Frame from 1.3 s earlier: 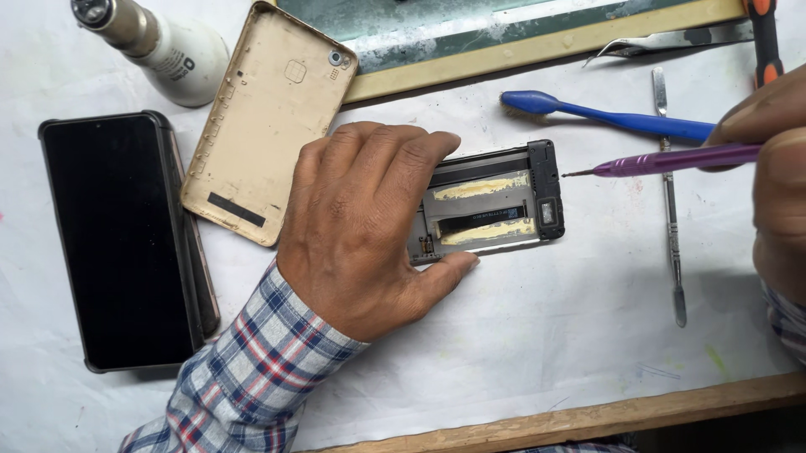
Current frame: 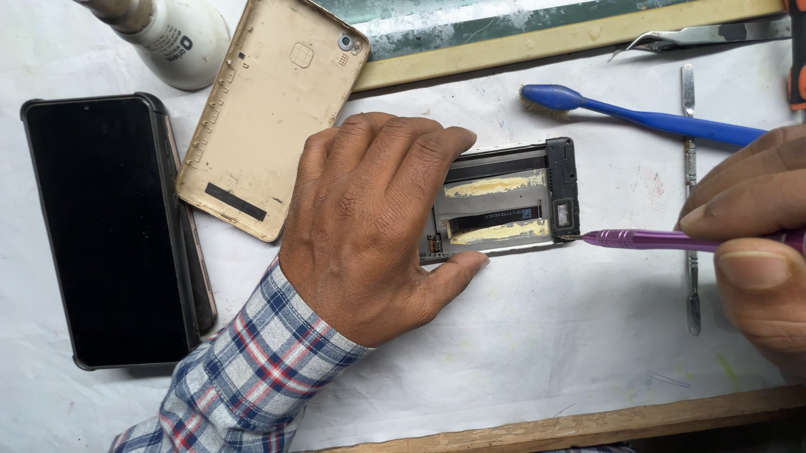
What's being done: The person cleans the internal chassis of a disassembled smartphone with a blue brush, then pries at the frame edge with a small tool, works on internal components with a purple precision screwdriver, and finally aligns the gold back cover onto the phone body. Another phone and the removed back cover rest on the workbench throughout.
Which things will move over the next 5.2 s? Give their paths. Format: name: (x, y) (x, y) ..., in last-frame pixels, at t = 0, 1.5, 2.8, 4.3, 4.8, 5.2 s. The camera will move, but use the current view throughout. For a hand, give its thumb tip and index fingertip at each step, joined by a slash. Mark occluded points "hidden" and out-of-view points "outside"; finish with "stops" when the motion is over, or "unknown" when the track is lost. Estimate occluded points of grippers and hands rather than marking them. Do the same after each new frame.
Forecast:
purple precision screwdriver: (699, 240) (652, 168) (660, 172) (651, 182) stops
disassembled smartphone chassis: (456, 205) (447, 189) stops
left hand: (482, 255)/(466, 138) (594, 215)/(578, 179) (592, 221)/(583, 178) (585, 222)/(582, 182) (577, 220)/(581, 178) (576, 214)/(582, 180)
right hand: (732, 260)/(707, 232) (596, 207)/(621, 177) (593, 211)/(626, 164) (582, 225)/(623, 166) (593, 200)/(600, 172) (582, 206)/(608, 173)

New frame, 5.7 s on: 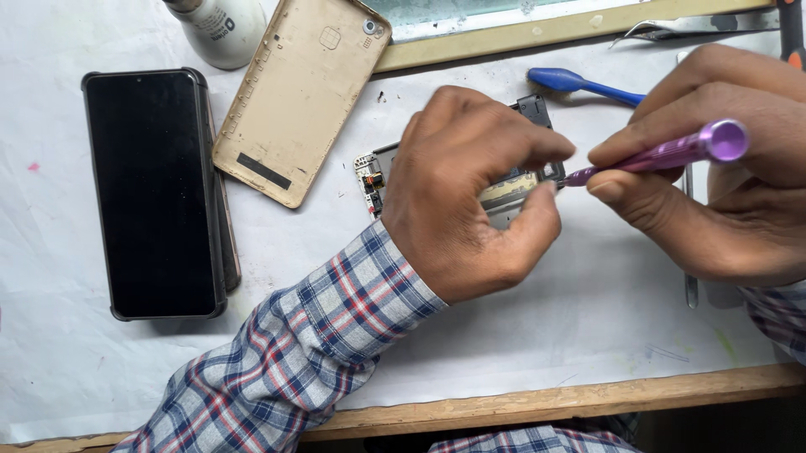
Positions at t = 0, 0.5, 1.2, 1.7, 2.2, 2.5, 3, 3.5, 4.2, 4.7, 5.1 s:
purple precision screwdriver: (659, 156) (675, 97) (572, 55) (542, 57) (580, 57) (630, 66) (650, 75) (650, 76) (658, 74) (675, 72) (687, 72)
left hand: (527, 195)/(548, 164) (451, 103)/(455, 72) (435, 81)/(420, 20) (437, 85)/(420, 22) (425, 63)/(421, 11) (437, 53)/(434, 35) (461, 64)/(468, 54) (460, 68)/(469, 58) (461, 62)/(473, 66) (476, 80)/(486, 77) (482, 104)/(486, 67)
right hand: (587, 181)/(607, 145) (648, 110)/(652, 74) (577, 77)/(561, 38) (551, 90)/(532, 40) (597, 83)/(582, 33) (674, 99)/(643, 36) (698, 118)/(657, 45) (696, 117)/(655, 50) (723, 110)/(672, 53) (731, 95)/(671, 61) (751, 70)/(695, 56)

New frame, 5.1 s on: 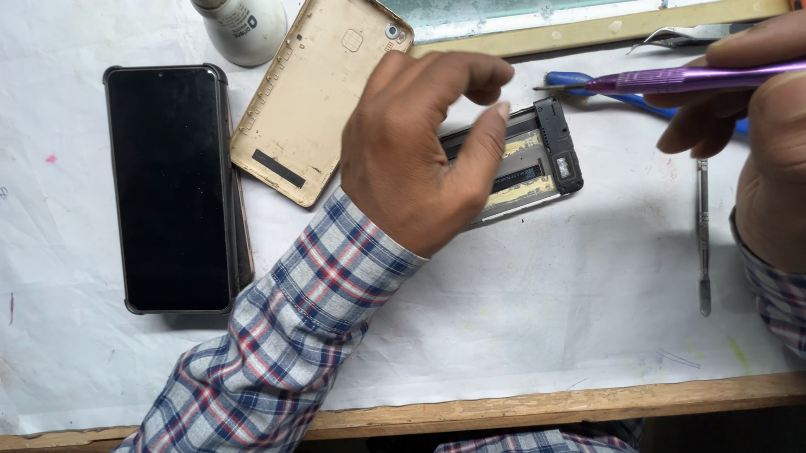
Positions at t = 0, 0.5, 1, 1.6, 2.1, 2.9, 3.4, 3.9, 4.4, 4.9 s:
purple precision screwdriver: (699, 79) (710, 104) (703, 163) (696, 169) (693, 166) (689, 155) (678, 130) (665, 120) (678, 130) (666, 136)
disassembled smartphone chassis: (485, 174) (480, 183) (469, 231) (469, 230) stops
left hand: (496, 106)/(501, 70) (516, 168)/(511, 130) (506, 184)/(504, 182) (506, 184)/(505, 181) (504, 186)/(502, 184) (533, 199)/(536, 155) (615, 177)/(604, 134) (619, 167)/(612, 128) (611, 173)/(607, 143) (611, 179)/(607, 144)
right hand: (764, 79)/(708, 64) (755, 112)/(713, 87) (725, 152)/(701, 149) (683, 164)/(675, 150) (674, 157)/(672, 154) (619, 175)/(666, 139) (609, 155)/(651, 134) (630, 149)/(637, 114) (616, 170)/(653, 115) (615, 171)/(651, 136)

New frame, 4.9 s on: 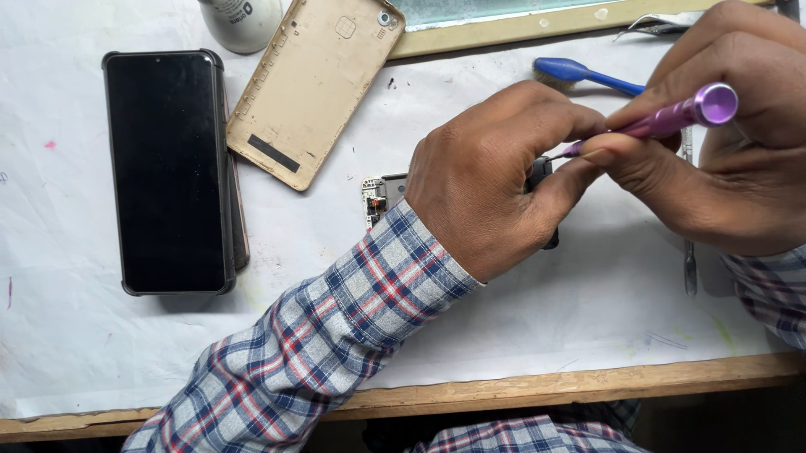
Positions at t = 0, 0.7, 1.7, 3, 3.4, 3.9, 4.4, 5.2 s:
purple precision screwdriver: (655, 123) (654, 128) (652, 131) (654, 113) (653, 111) (655, 115) (716, 62) (576, 104)
gold phone back cover: (315, 84) (315, 84) (315, 84) (315, 84) (315, 84) (315, 84) (315, 84) (388, 39)
left hand: (601, 166)/(597, 131) (599, 170)/(591, 137) (597, 165)/(592, 135) (586, 158)/(598, 124) (591, 167)/(597, 123) (474, 247)/(485, 156) (467, 114)/(427, 77) (390, 44)/(362, 38)
right hand: (606, 159)/(640, 124) (604, 156)/(639, 124) (601, 172)/(642, 123) (600, 148)/(623, 117) (594, 145)/(623, 113) (583, 153)/(608, 118) (651, 72)/(643, 60) (555, 126)/(572, 87)

